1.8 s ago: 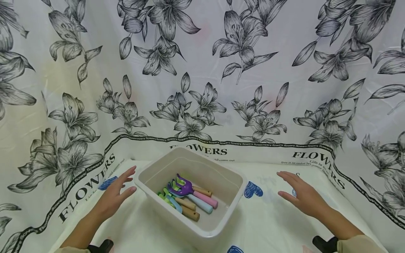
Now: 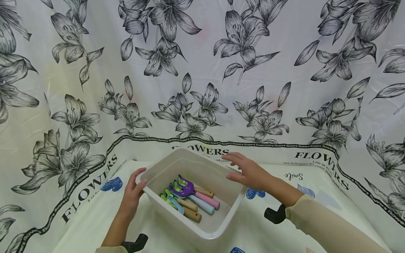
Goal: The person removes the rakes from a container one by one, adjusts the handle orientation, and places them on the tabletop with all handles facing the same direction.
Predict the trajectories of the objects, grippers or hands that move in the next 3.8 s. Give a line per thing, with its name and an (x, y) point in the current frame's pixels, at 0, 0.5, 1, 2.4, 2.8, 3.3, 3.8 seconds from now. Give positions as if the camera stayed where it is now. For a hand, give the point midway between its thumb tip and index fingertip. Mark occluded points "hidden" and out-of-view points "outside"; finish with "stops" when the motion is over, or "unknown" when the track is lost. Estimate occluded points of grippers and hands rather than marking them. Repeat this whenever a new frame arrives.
right hand: (220, 167) (209, 167) (193, 173) (176, 195) (173, 205) stops

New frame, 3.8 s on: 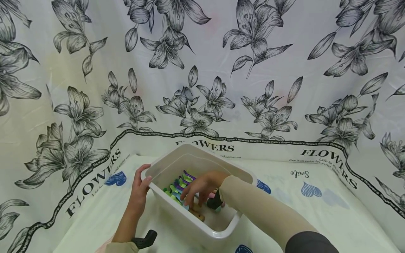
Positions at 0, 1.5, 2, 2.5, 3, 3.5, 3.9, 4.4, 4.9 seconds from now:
dark green rake with pale wooden handle: (187, 198) (186, 181) (194, 183) (204, 165) (220, 154) (239, 145) (250, 156) (257, 174) (260, 176)
right hand: (179, 204) (179, 173) (187, 169) (208, 153) (230, 144) (251, 144) (258, 156) (258, 175) (262, 182)

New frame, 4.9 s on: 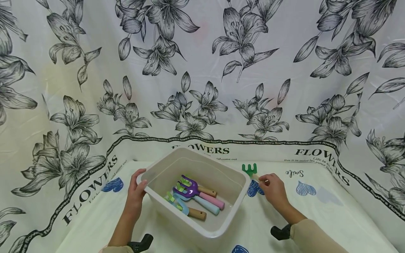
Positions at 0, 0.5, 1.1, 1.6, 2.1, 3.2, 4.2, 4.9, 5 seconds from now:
right hand: (256, 183) (255, 185) (254, 185) (252, 186) (251, 187) (251, 172) (238, 157) (222, 147) (219, 147)

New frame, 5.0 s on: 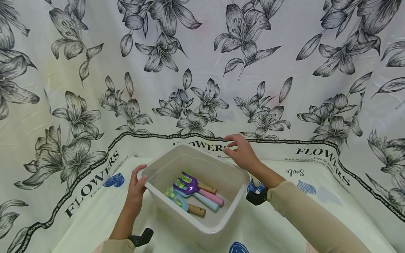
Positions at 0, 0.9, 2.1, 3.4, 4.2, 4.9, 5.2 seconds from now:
lime green rake with brown wooden handle: (186, 207) (186, 207) (186, 207) (186, 207) (183, 207) (182, 196) (183, 192)
right hand: (219, 145) (192, 157) (181, 177) (182, 214) (179, 214) (182, 196) (184, 181)

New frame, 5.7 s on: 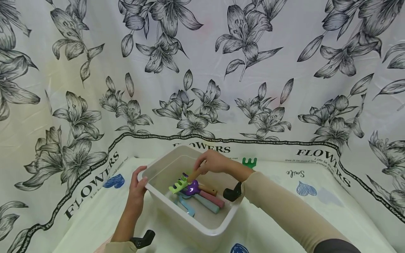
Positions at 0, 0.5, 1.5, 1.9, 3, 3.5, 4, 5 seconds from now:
lime green rake with brown wooden handle: (189, 181) (195, 179) (236, 155) (250, 154) (281, 174) (277, 176) (273, 174) (272, 173)
right hand: (192, 172) (205, 167) (257, 151) (269, 154) (290, 177) (285, 186) (277, 187) (274, 187)

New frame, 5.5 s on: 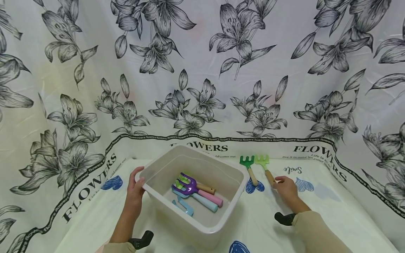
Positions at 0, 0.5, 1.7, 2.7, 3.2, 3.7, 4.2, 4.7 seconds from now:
right hand: (272, 184) (273, 175) (243, 145) (204, 143) (190, 150) (182, 161) (181, 173) (185, 193)

